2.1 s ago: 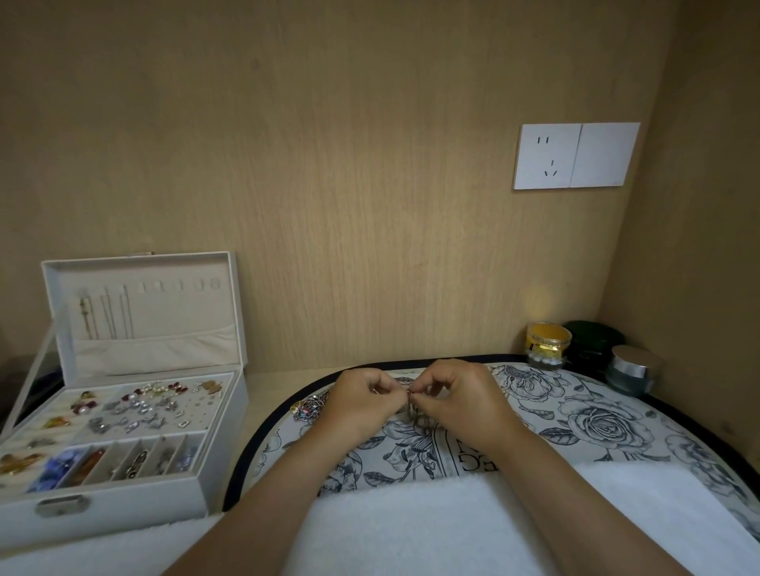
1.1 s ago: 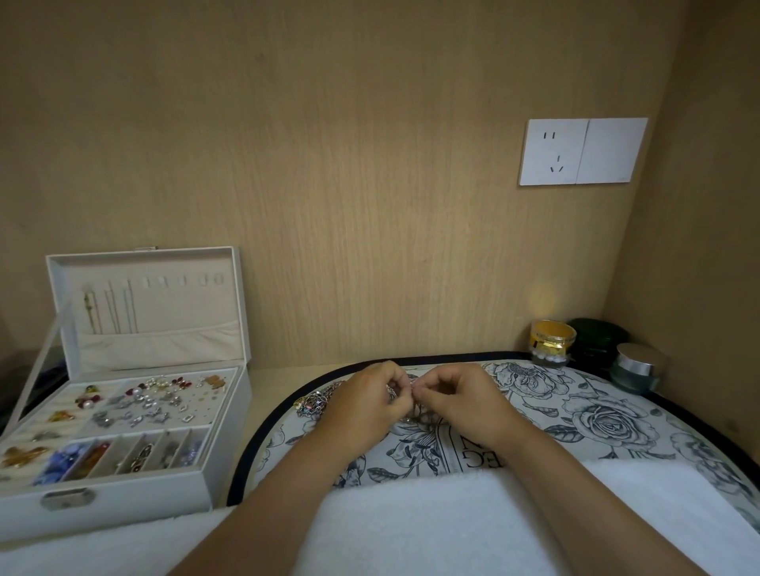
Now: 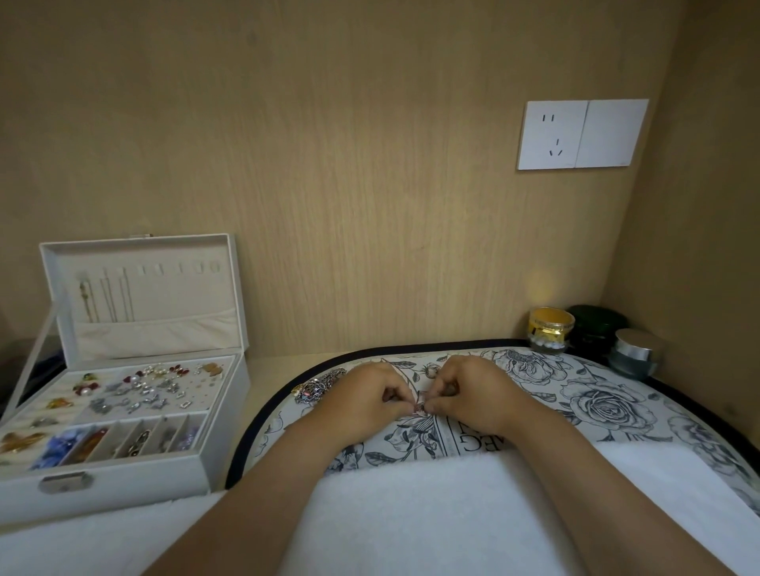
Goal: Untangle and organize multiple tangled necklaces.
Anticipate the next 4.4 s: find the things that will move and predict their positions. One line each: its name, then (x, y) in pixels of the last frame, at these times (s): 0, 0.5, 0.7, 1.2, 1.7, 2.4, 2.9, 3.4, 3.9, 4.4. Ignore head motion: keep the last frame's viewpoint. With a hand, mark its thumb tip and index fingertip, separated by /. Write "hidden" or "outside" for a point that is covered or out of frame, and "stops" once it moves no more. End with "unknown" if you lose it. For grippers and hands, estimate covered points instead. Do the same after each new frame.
thin rose-gold snake-chain necklace: (419, 401) (417, 389) (413, 388) (422, 391) (402, 385) (393, 364) (376, 361) (369, 362) (373, 363) (378, 366)
left hand: (417, 408)/(416, 405) (388, 352)/(395, 367) (378, 350)/(382, 362) (403, 373)/(404, 382) (398, 356)/(398, 365) (384, 340)/(383, 329) (370, 335)/(370, 341) (353, 336)/(361, 350) (354, 333)/(362, 348) (364, 335)/(365, 345)
right hand: (423, 407)/(429, 406) (440, 350)/(439, 365) (442, 349)/(441, 366) (444, 368)/(454, 392) (405, 368)/(403, 384) (373, 318)/(373, 327) (369, 330)/(375, 350) (366, 336)/(368, 352) (363, 335)/(363, 340) (375, 338)/(372, 350)

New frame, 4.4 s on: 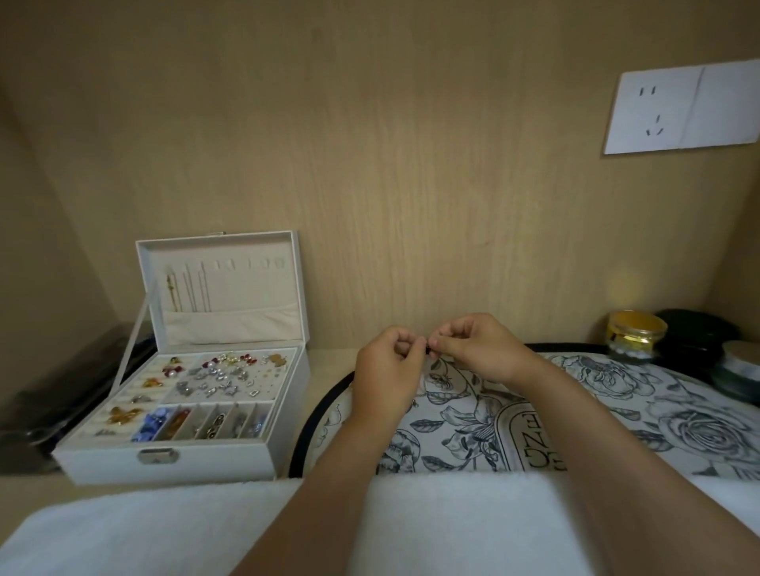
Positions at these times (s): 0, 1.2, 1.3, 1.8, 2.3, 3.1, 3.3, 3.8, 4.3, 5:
left hand: (423, 336)/(423, 345) (424, 339)/(417, 342) (430, 333)/(423, 335) (433, 337)/(428, 339) (425, 344)/(417, 343) (423, 336)/(431, 342) (431, 340)/(433, 339) (423, 337)/(429, 349) (420, 337)/(424, 348) (406, 332)/(408, 340)
right hand: (434, 339)/(430, 351) (427, 339)/(421, 348) (429, 336)/(426, 344) (435, 342)/(432, 345) (427, 344)/(424, 352) (432, 337)/(434, 354) (431, 335)/(438, 350) (426, 337)/(440, 351) (420, 336)/(424, 348) (420, 331)/(427, 349)

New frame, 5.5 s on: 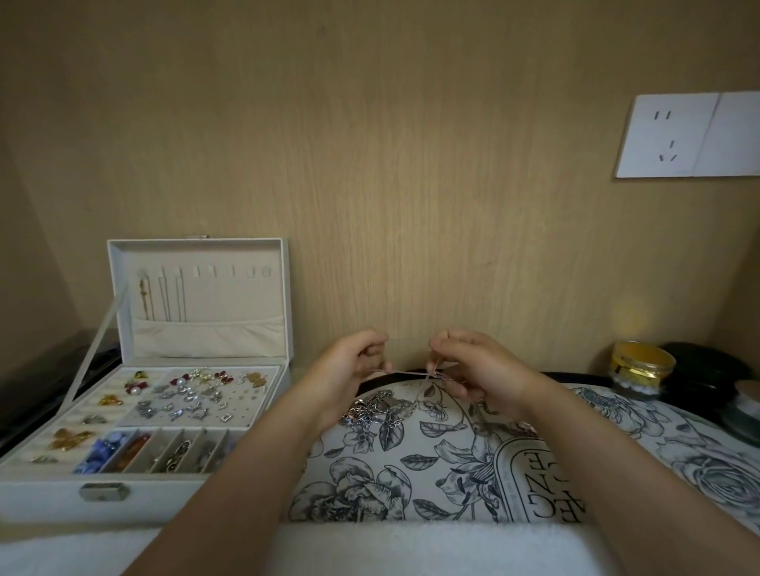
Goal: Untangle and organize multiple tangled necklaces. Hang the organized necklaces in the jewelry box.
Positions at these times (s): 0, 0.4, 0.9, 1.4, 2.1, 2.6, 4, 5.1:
thin rose-gold snake-chain necklace: (429, 376) (425, 385) (464, 404) hidden hidden (453, 397) (446, 362) (332, 337)
chunky silver chain necklace with heart pendant: (384, 411) (384, 411) (384, 411) (397, 416) (433, 424) (383, 345) (381, 435) (381, 435)
left hand: (387, 336)/(370, 355) (390, 344)/(380, 335) (401, 381)/(430, 393) (370, 410)/(391, 404) (408, 409)/(403, 407) (369, 301)/(374, 325) (446, 369)/(441, 358) (323, 273)/(326, 286)
right hand: (427, 343)/(428, 358) (426, 377)/(423, 383) (465, 395)/(468, 400) (413, 417)/(404, 414) (455, 418)/(460, 423) (456, 400)/(444, 407) (450, 361)/(424, 349) (348, 275)/(333, 294)

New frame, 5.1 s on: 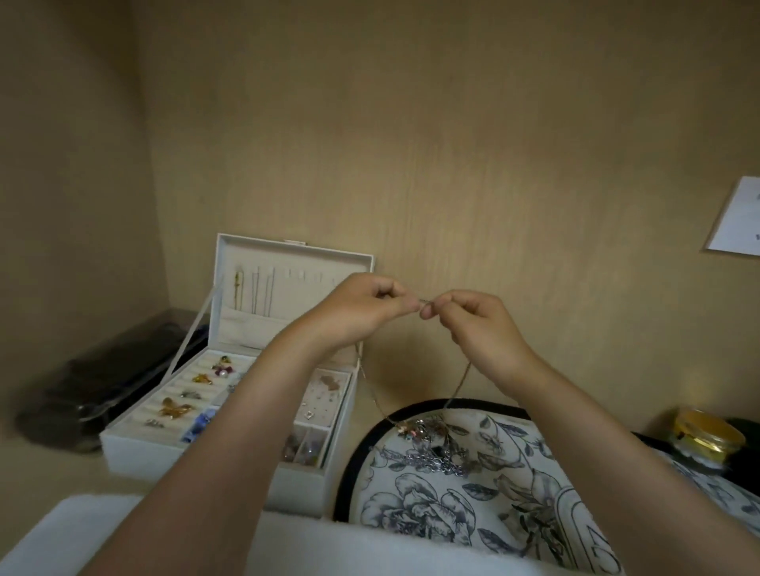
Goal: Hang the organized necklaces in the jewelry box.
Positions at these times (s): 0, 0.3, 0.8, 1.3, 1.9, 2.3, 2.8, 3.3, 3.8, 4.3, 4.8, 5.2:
thin rose-gold snake-chain necklace: (418, 356) (316, 322) (282, 313) (286, 317) (278, 303) (282, 305) (275, 318) (292, 309) (280, 308) (282, 297) (281, 293) (281, 287)
left hand: (421, 297)/(419, 308) (308, 273)/(308, 281) (263, 267)/(264, 283) (268, 291)/(262, 311) (262, 269)/(252, 300) (272, 283)/(272, 307) (281, 280)/(289, 292) (286, 308)/(296, 311) (287, 300)/(288, 306) (257, 306)/(273, 309) (263, 308)/(266, 316) (282, 312)/(288, 308)
right hand: (440, 301)/(423, 317) (326, 273)/(321, 282) (292, 256)/(297, 265) (304, 285)/(301, 291) (286, 256)/(300, 265) (298, 275)/(301, 284) (275, 293)/(264, 318) (290, 305)/(309, 321) (284, 326)/(285, 337) (285, 285)/(281, 303) (278, 315)/(275, 310) (290, 316)/(286, 313)

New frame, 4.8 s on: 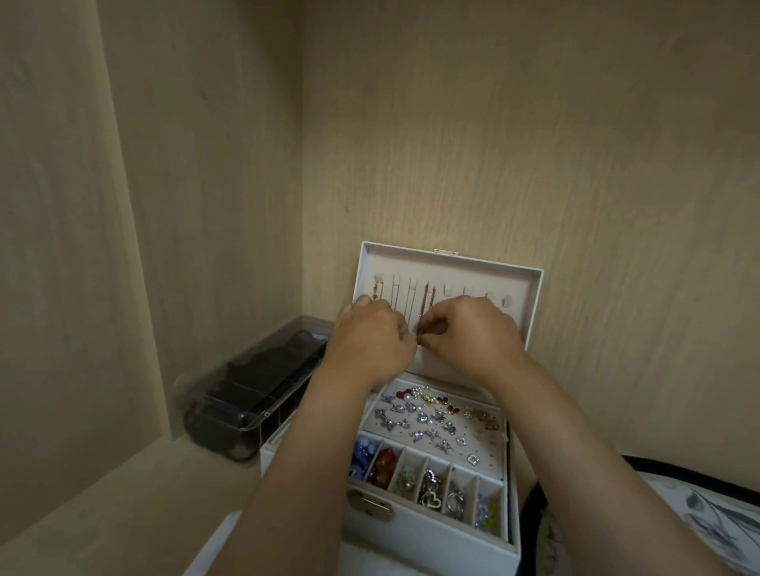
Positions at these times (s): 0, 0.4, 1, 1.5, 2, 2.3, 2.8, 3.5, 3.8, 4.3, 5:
chunky silver chain necklace with heart pendant: hidden hidden (648, 547) (677, 555) (668, 559) (696, 551) (671, 526) (659, 573) (638, 563) (646, 568) (712, 573)
left hand: (408, 324)/(407, 333) (432, 330)/(435, 325) (633, 482)/(637, 482) (648, 556)/(642, 550) (621, 526)/(632, 526) (686, 538)/(699, 533) (659, 460)/(656, 485) (642, 513)/(649, 518) (614, 521)/(615, 510) (610, 483)/(631, 483) (648, 501)/(630, 524)
right hand: (423, 333)/(418, 327) (440, 336)/(433, 331) (680, 526)/(666, 517) outside outside/(698, 572) (695, 489)/(703, 503) (696, 465)/(696, 480) (647, 528)/(670, 553) (641, 551)/(639, 557) (629, 524)/(623, 527) (683, 489)/(674, 484)

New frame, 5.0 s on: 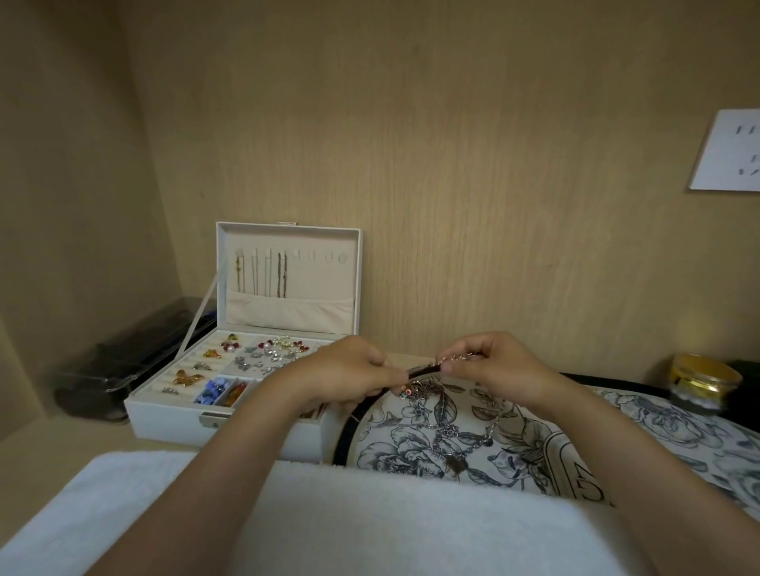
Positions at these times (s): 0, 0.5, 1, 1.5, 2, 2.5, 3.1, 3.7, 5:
chunky silver chain necklace with heart pendant: (446, 410) (447, 432) (443, 428) (382, 411) (380, 409) (351, 393) (353, 369) (356, 357) (360, 351)
left hand: (409, 374)/(398, 392) (362, 292)/(362, 310) (378, 316)/(375, 339) (307, 274)/(311, 278) (319, 279)/(342, 276) (310, 282)/(316, 300) (326, 255)/(322, 271) (331, 248)/(332, 258) (349, 296)/(355, 301)
right hand: (439, 365)/(436, 364) (456, 379)/(451, 385) (441, 335)/(435, 350) (432, 342)/(431, 371) (359, 309)/(349, 328) (309, 270)/(312, 282) (340, 273)/(330, 282) (347, 249)/(349, 257) (340, 320)/(357, 326)

